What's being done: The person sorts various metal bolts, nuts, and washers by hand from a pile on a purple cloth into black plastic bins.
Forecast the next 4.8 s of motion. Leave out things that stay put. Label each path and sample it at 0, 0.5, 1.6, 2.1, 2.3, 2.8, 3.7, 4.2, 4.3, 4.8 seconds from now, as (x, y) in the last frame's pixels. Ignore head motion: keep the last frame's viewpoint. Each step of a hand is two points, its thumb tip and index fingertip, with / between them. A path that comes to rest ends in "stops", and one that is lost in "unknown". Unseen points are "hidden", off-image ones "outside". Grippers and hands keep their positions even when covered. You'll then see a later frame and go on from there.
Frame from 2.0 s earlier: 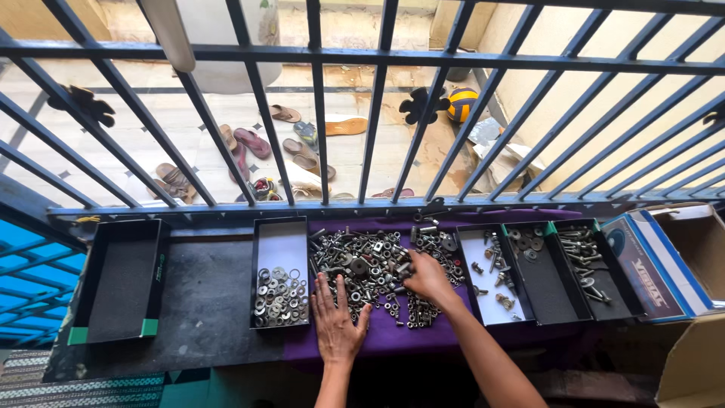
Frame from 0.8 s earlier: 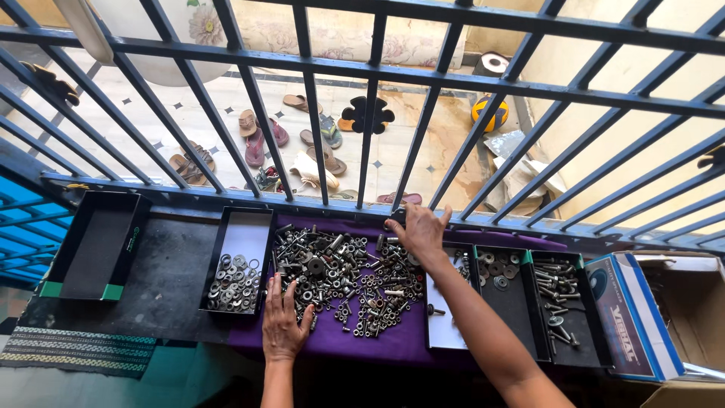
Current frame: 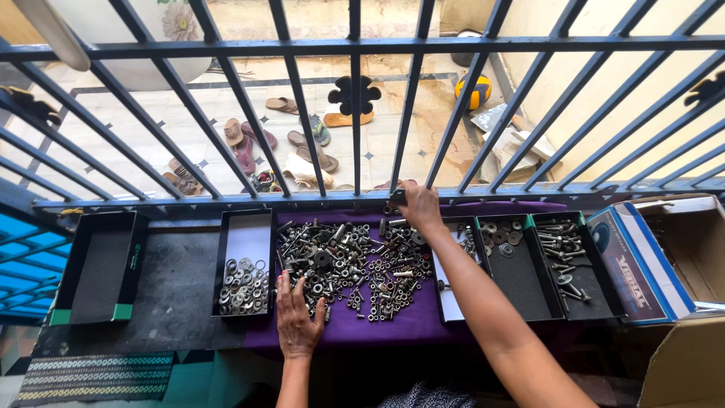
left hand: (322, 298)/(301, 277) (319, 297)/(297, 279) (396, 263)/(391, 261) (392, 254)/(388, 258) (388, 257)/(383, 249) (335, 252)/(339, 247) (391, 261)/(391, 256) (326, 251)/(323, 245) (269, 253)/(267, 246) (312, 266)/(303, 257)
right hand: (389, 203)/(399, 192) (405, 212)/(402, 189) stops

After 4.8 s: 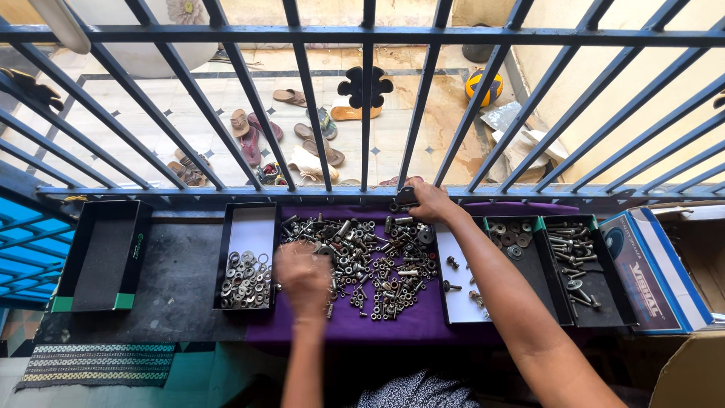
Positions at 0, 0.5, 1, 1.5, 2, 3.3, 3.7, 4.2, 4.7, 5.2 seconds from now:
large dark washer: (425, 236) (425, 236) (425, 236) (425, 236) (425, 236) (425, 236) (428, 236) (391, 244) (353, 253) (353, 253)
left hand: (317, 262)/(309, 252) (400, 271)/(381, 238) (343, 252)/(336, 224) (430, 270)/(418, 239) (379, 267)/(376, 259) (349, 247)/(328, 223) (424, 266)/(426, 240) (401, 267)/(403, 255) (408, 252)/(411, 247) (426, 244)/(423, 240)

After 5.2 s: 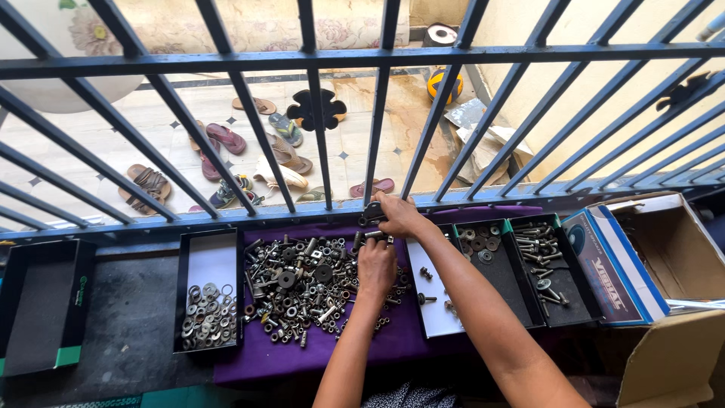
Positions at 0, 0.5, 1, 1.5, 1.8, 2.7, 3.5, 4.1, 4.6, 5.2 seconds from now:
left hand: (394, 258)/(391, 253) (212, 287)/(208, 283) (371, 269)/(370, 269) (388, 258)/(389, 259) (324, 256)/(321, 259) (392, 270)/(393, 270) (221, 301)/(199, 294) (365, 280)/(365, 271) (394, 270)/(393, 271) (269, 270)/(263, 267)
right hand: (381, 225)/(375, 202) (380, 225)/(371, 199) (381, 225)/(374, 198) (382, 226)/(375, 202) (380, 225)/(372, 200) (380, 224)/(374, 198) (378, 226)/(373, 199) (399, 216)/(403, 194) (385, 195)/(401, 202) (392, 195)/(399, 199)

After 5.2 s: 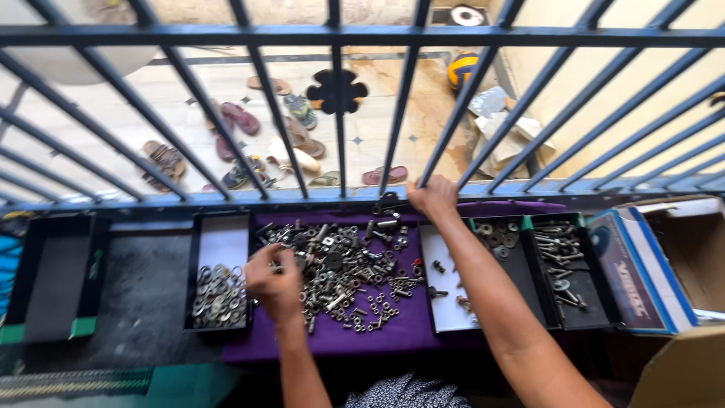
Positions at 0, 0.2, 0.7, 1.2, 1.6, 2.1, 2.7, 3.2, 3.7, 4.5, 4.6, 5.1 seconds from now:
left hand: (284, 253)/(278, 249) (224, 293)/(215, 287) (417, 287)/(416, 259) (357, 259)/(357, 251) (389, 286)/(395, 278) (395, 272)/(391, 268) (396, 255)/(389, 255) (239, 287)/(231, 287) (407, 245)/(390, 210) (393, 238)/(388, 230) (405, 233)/(399, 213) (399, 248)/(394, 240)

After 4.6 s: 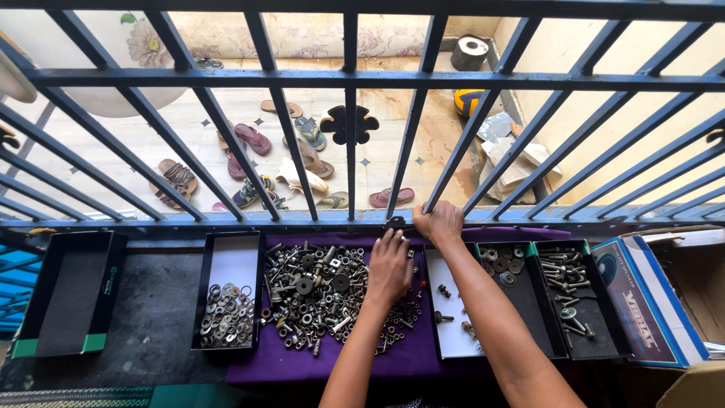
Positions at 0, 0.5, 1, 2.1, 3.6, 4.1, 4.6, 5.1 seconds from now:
left hand: (411, 260)/(405, 239) (404, 274)/(399, 266) (406, 295)/(371, 268) (395, 278)/(361, 254) (374, 295)/(378, 270) (316, 301)/(324, 286) (414, 327)/(421, 298) (371, 312)/(327, 294)

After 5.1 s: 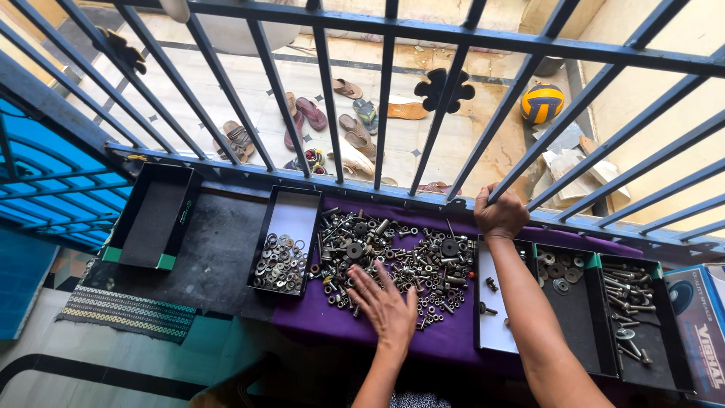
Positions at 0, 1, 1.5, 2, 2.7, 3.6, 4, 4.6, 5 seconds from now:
left hand: (414, 287)/(375, 261) (400, 255)/(367, 239) (442, 274)/(429, 253) (377, 249)/(352, 231) (448, 264)/(428, 242) (441, 277)/(419, 251) (362, 260)/(336, 250) (314, 278)/(290, 269) (326, 292)/(294, 283)

